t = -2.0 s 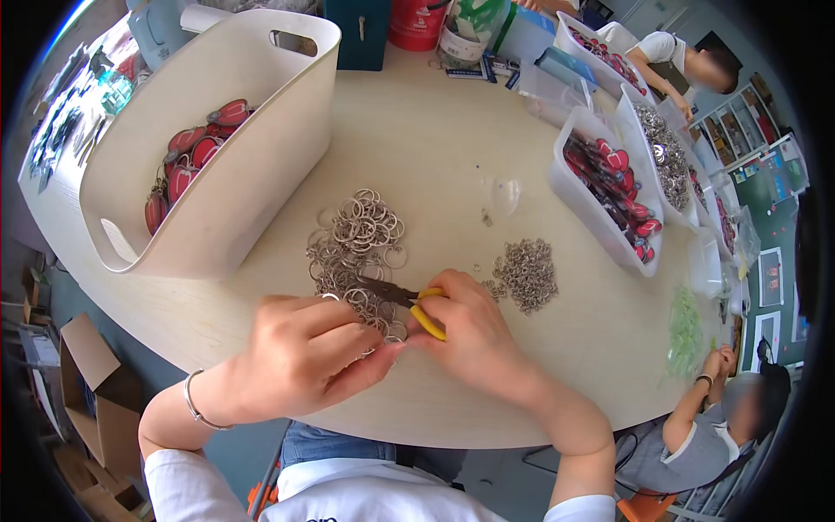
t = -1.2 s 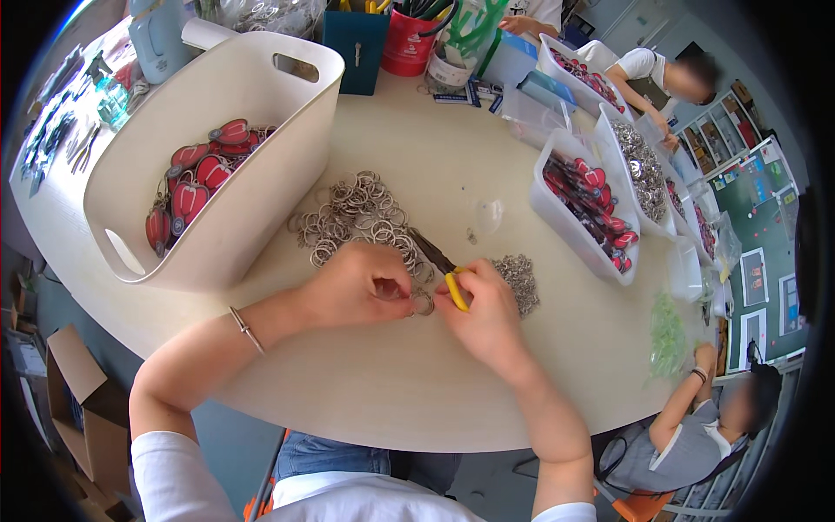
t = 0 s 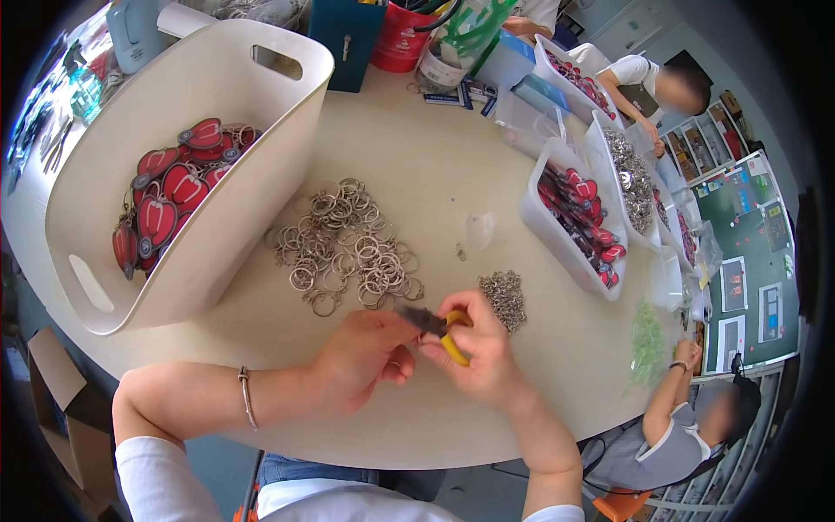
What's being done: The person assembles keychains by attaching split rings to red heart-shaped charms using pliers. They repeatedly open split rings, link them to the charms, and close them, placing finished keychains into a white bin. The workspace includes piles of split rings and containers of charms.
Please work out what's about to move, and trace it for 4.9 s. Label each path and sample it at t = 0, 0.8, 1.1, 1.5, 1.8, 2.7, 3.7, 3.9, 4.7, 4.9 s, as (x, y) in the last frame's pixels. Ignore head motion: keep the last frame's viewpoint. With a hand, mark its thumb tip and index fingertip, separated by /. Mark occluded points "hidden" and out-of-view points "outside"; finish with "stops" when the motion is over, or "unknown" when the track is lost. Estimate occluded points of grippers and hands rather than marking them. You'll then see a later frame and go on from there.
yellow-handled pliers: (438, 328) (470, 275) (466, 273) (453, 322) (450, 326) (450, 325) (476, 300) (477, 300) (589, 210) (602, 193)
split ring with chain: (417, 339) (437, 340) (436, 335) (439, 349) (437, 348) (431, 347) (428, 336) (422, 340) (437, 341) (440, 343)
left hand: (416, 313)/(432, 335) (439, 341)/(444, 349) (438, 338)/(441, 343) (434, 357)/(442, 346) (429, 360)/(444, 345) (433, 350)/(445, 337) (429, 346)/(445, 333) (441, 359)/(452, 337) (432, 345)/(437, 347) (434, 346)/(437, 349)
right hand: (421, 349)/(439, 344) (464, 305)/(472, 293) (460, 301)/(472, 290) (449, 355)/(464, 339) (449, 356)/(465, 342) (448, 350)/(468, 338) (454, 331)/(469, 324) (456, 331)/(470, 324) (570, 205)/(574, 208) (586, 202)/(599, 203)

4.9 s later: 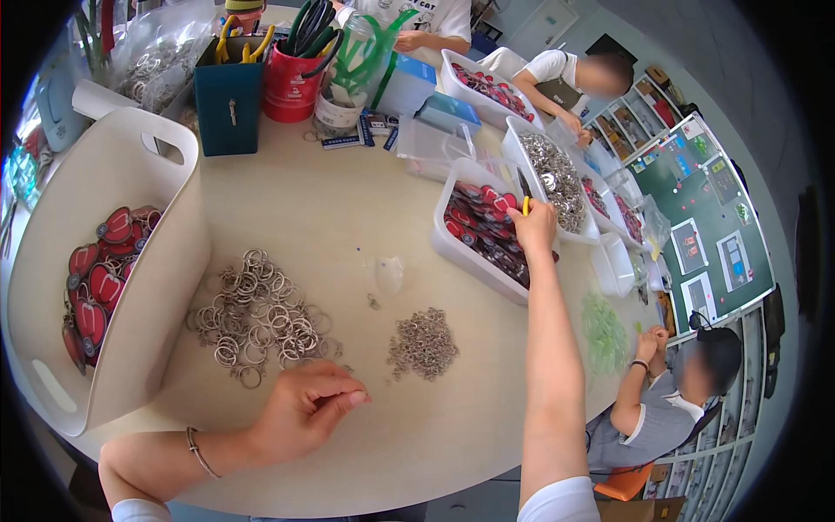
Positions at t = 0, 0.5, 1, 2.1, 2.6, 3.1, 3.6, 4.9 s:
yellow-handled pliers: (524, 198) (443, 360) (416, 362) (420, 387) (426, 393) (421, 396) (419, 400) (399, 405)
red heart-shaped charm: hidden (407, 395) (392, 404) (364, 397) (368, 376) (364, 375) (366, 377) (352, 371)
split ring with chain: (365, 394) (362, 394) (371, 408) (348, 386) hidden hidden hidden hidden
left hand: (360, 398)/(364, 400) (355, 401)/(359, 394) (358, 418)/(363, 404) (326, 393)/(341, 379) (343, 397)/(351, 371) (344, 398)/(349, 372) (346, 399)/(349, 374) (328, 395)/(336, 368)
right hand: (509, 211)/(522, 209) (419, 379)/(432, 369) (399, 399)/(421, 382) (424, 406)/(447, 391) (433, 405)/(449, 397) (416, 410)/(436, 404) (408, 414)/(430, 409) (398, 419)/(422, 420)

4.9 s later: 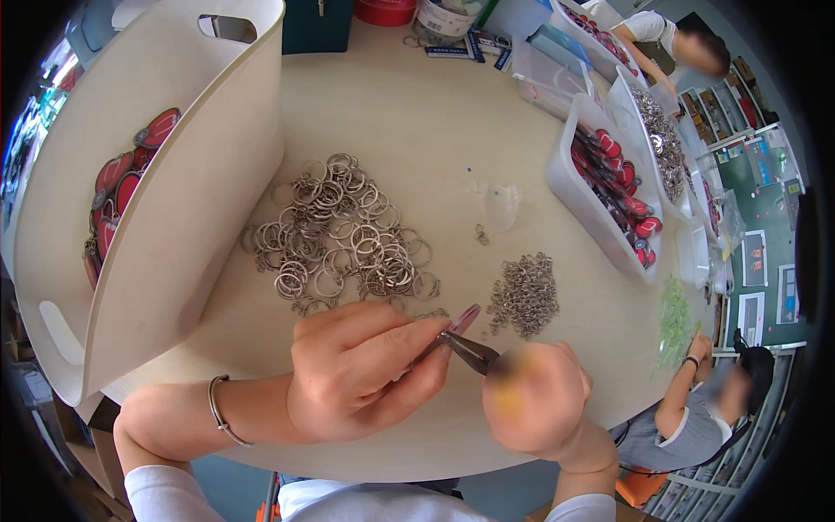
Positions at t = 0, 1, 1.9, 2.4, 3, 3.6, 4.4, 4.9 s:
yellow-handled pliers: (493, 364) (487, 312) (528, 301) (636, 187) (489, 300) (504, 292) (510, 309) (505, 307)
split ring with chain: hidden (426, 324) (475, 312) (462, 347) (432, 309) (450, 351) (462, 354) (467, 354)
left hand: (424, 348)/(447, 317) (211, 316)/(225, 244) (473, 308)/(491, 334) (486, 317)/(490, 327) (445, 262)/(462, 273) (479, 322)/(488, 315) (464, 360)/(481, 344) (462, 362)/(479, 348)
right hand: (488, 381)/(516, 387) (462, 357)/(492, 345) (488, 323)/(503, 317) (604, 211)/(606, 207) (485, 329)/(492, 319) (494, 328)/(505, 316) (491, 355)/(499, 344) (492, 348)/(502, 340)

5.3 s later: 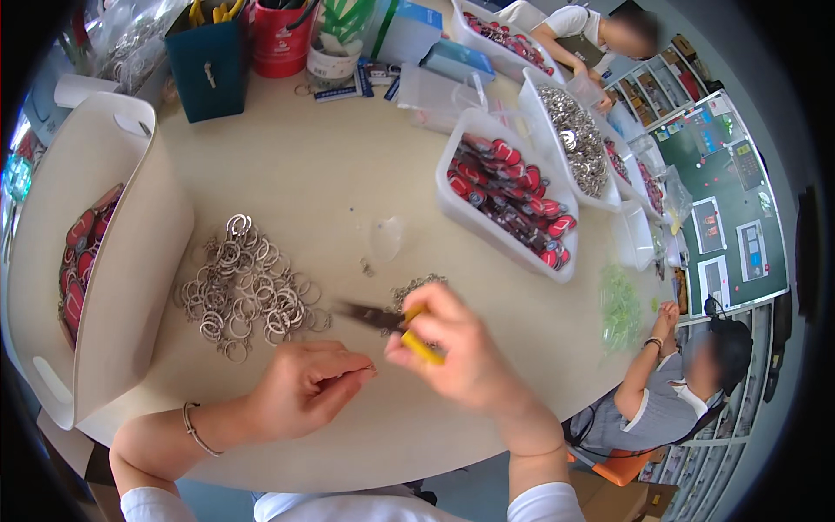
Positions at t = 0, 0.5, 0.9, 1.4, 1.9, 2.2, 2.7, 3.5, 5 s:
yellow-handled pliers: (397, 324) (524, 187) (521, 184) (436, 303) (400, 320) (396, 321) (428, 332) (440, 340) (422, 360)
red heart-shaped charm: hidden hidden hidden (409, 359) (396, 378) (396, 381) (366, 350) (370, 353) (366, 326)
split ring with chain: (372, 369) (363, 355) (367, 356) (364, 354) (376, 374) (360, 371) (332, 365) (330, 366) hidden
left hand: (361, 378)/(368, 371) (358, 363)/(360, 363) (361, 363)/(363, 362) (355, 361)/(361, 357) (363, 385)/(369, 370) (350, 383)/(364, 370) (332, 337)/(341, 324) (330, 336)/(349, 326) (324, 355)/(332, 329)
right hand: (399, 335)/(420, 326) (517, 200)/(523, 198) (513, 199)/(523, 193) (420, 341)/(439, 325) (391, 369)/(409, 343) (390, 369)/(407, 343) (422, 375)/(452, 340) (448, 356)/(465, 343) (420, 375)/(448, 373)

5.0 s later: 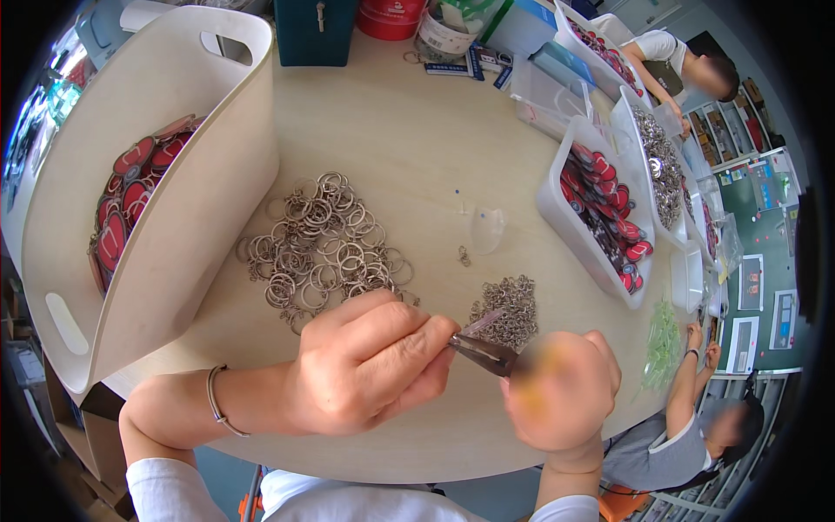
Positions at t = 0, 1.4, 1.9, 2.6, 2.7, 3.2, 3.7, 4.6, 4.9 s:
yellow-handled pliers: (511, 364) (501, 327) (402, 349) (460, 336) (488, 301) (492, 259) (501, 277) (495, 300) (506, 293)
split ring with chain: hidden (414, 370) (431, 361) (446, 353) (445, 349) (448, 353) (447, 358) (448, 374) (448, 378)
left hand: (423, 345)/(447, 319) (393, 310)/(409, 281) (65, 146)/(60, 103) (455, 326)/(459, 345) (450, 325)/(455, 339) (459, 329)/(467, 334) (463, 336)/(471, 341) (465, 353)/(475, 356) (466, 357)/(476, 358)
right hand: (505, 379)/(535, 381) (467, 366)/(505, 356) (427, 360)/(430, 356) (456, 360)/(471, 348) (471, 329)/(481, 320) (483, 287)/(493, 276) (478, 306)/(482, 309) (476, 335)/(483, 331) (483, 333)/(484, 335)

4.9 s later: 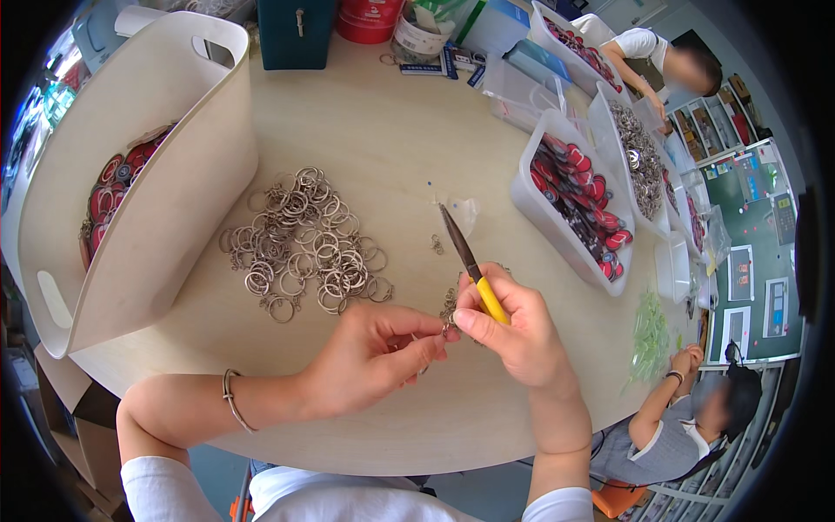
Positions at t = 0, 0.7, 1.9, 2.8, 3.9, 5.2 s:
yellow-handled pliers: (476, 277) (488, 298) (593, 196) (531, 277) (501, 315) (512, 339)
red heart-shaped charm: hidden hidden hidden (486, 329) (438, 324) (454, 305)
split ring with chain: (423, 363) (439, 316) (436, 335) (441, 332) (420, 299) hidden
left hand: (440, 342)/(451, 344) (439, 332)/(444, 329) (418, 340)/(432, 336) (420, 337)/(436, 332) (395, 306)/(421, 290) (406, 326)/(426, 294)
right hand: (455, 316)/(457, 320) (442, 319)/(450, 316) (568, 216)/(574, 203) (507, 310)/(513, 310) (484, 360)/(521, 331) (500, 361)/(532, 357)

